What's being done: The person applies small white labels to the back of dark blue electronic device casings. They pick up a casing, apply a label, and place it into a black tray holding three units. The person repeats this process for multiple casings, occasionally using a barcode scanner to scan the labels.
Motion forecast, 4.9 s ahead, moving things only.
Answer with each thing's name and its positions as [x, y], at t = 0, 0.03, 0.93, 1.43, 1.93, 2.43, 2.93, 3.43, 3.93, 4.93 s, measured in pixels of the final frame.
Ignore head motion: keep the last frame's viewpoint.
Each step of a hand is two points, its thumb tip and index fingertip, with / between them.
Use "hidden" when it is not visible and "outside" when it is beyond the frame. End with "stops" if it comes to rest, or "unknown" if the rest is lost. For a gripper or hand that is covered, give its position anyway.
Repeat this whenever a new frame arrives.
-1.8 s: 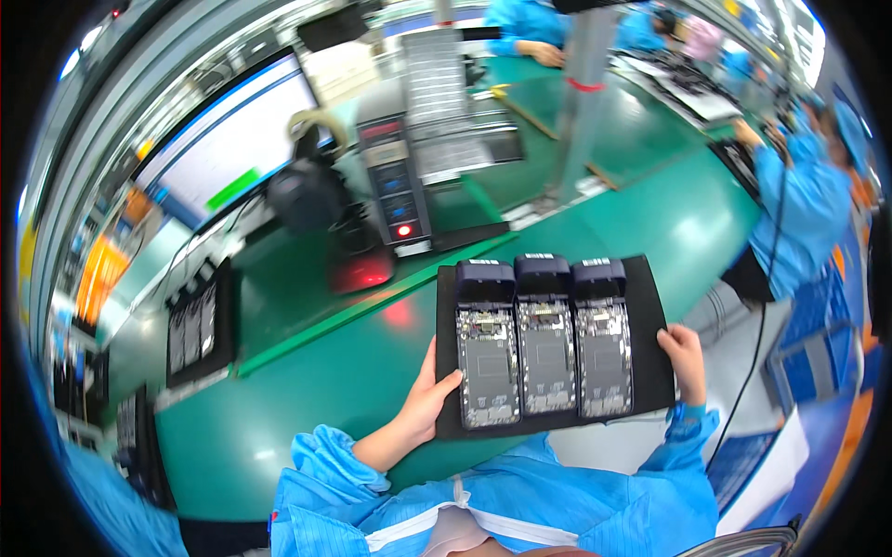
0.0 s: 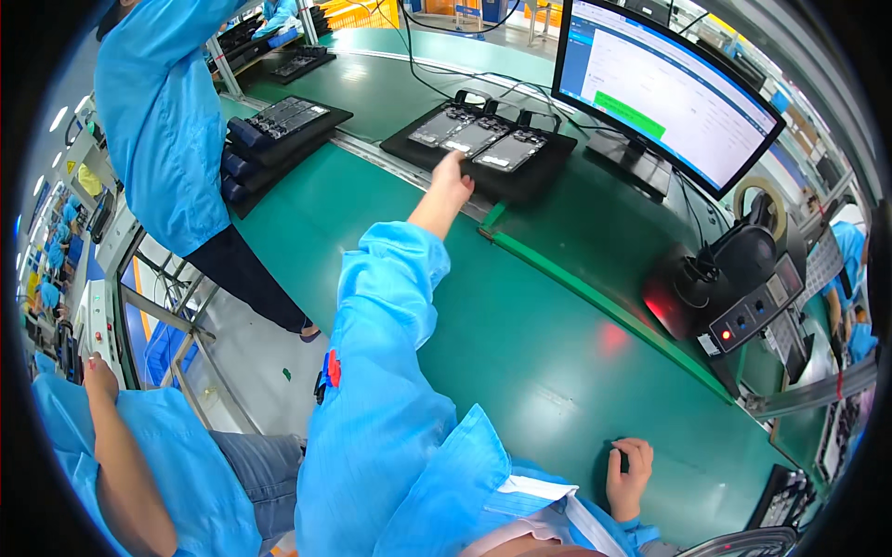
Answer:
black foam tray: [478, 148] [478, 146] [474, 340] [616, 419] [605, 413] stops
dark blue device casing: [446, 121] [446, 120] [437, 284] [599, 378] [599, 382] [611, 376] [637, 237] [630, 372] [575, 382] [585, 376]
dark blue device casing: [478, 131] [478, 129] [485, 320] [639, 406] [636, 408] [636, 408] [636, 408] [636, 408] [636, 408] [618, 396]
dark blue device casing: [516, 143] [516, 142] [530, 353] [674, 430] stops
small white barcode label: hidden hidden hidden hidden hidden [690, 280] [752, 379] [657, 392] [614, 305] hidden
left hand: [467, 150]/[463, 163] [468, 150]/[464, 162] [453, 396]/[426, 362] [547, 403]/[563, 361] [583, 378]/[593, 357] [594, 384]/[614, 362] [632, 237]/[640, 234] [624, 395]/[636, 352] [575, 390]/[569, 320] [613, 451]/[635, 416]
right hand: [615, 455]/[617, 449] [614, 452]/[615, 446] [562, 382]/[562, 362] [691, 455]/[698, 441] [772, 343]/[763, 344] [703, 299]/[695, 306] [779, 348]/[764, 368] [658, 414]/[691, 386] [786, 358]/[776, 359] [706, 312]/[696, 310]

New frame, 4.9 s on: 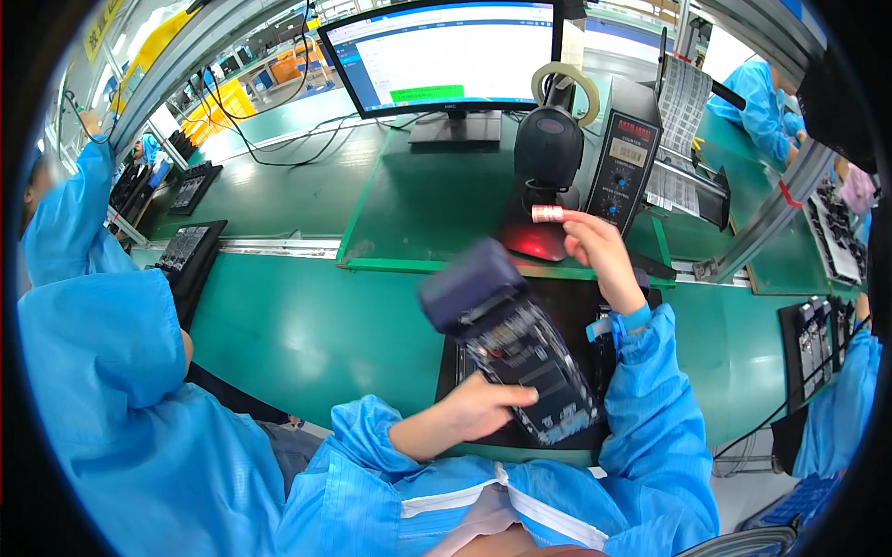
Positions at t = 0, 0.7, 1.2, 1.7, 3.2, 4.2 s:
dark blue device casing: [513, 345] [503, 264] [536, 316] [549, 354] stops
dark blue device casing: [608, 351] [608, 351] [608, 351] [608, 351] [619, 347] [454, 274]
small white barcode label: [548, 213] [607, 263] [552, 314] [557, 267] [551, 271] [551, 271]
left hand: [534, 398]/[546, 355] [528, 301]/[524, 275] [546, 344]/[543, 310] [539, 383]/[527, 334] [566, 384]/[562, 318] [453, 277]/[466, 263]
right hand: [571, 224]/[563, 228] [591, 272]/[607, 248] [578, 291]/[611, 245] [603, 259]/[604, 252] [612, 283]/[624, 266] [564, 203]/[552, 206]

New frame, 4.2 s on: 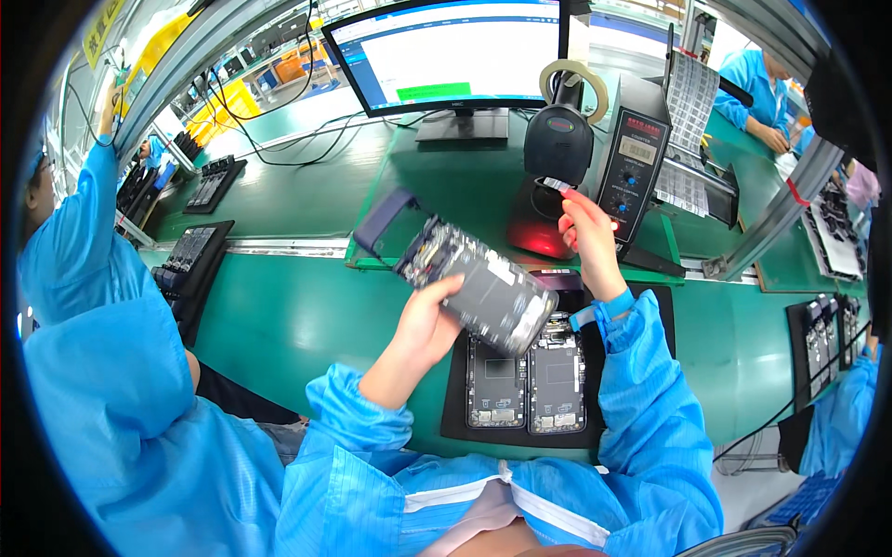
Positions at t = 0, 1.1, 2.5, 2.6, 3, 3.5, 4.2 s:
black foam tray: [555, 363] [555, 363] [555, 363] [555, 363] [555, 363] [555, 363] [585, 372]
dark blue device casing: [496, 359] [496, 359] [496, 359] [496, 359] [496, 359] [496, 359] [535, 355]
dark blue device casing: [557, 355] [557, 355] [557, 355] [557, 355] [557, 355] [557, 355] [591, 367]
dark blue device casing: [460, 274] [553, 307] [659, 373] [653, 373] [646, 369] [627, 363] [646, 375]
small white barcode label: [495, 267] [495, 267] [495, 267] [495, 267] [495, 267] [495, 267] [560, 271]
small white barcode label: [558, 270] [558, 270] [558, 270] [558, 270] [558, 270] [558, 270] [611, 286]
small white barcode label: [557, 185] [602, 327] [677, 293] [667, 292] [658, 290] [633, 284] [665, 297]
left hand: [459, 278]/[472, 263] [546, 329]/[556, 272] [477, 376]/[459, 332] [484, 380]/[466, 331] [480, 382]/[466, 332] [483, 386]/[479, 331] [497, 408]/[502, 355]
right hand: [569, 201]/[558, 204] [595, 341]/[608, 309] [672, 374]/[685, 352] [668, 371]/[679, 350] [662, 369]/[678, 345] [640, 369]/[662, 340] [685, 388]/[686, 362]

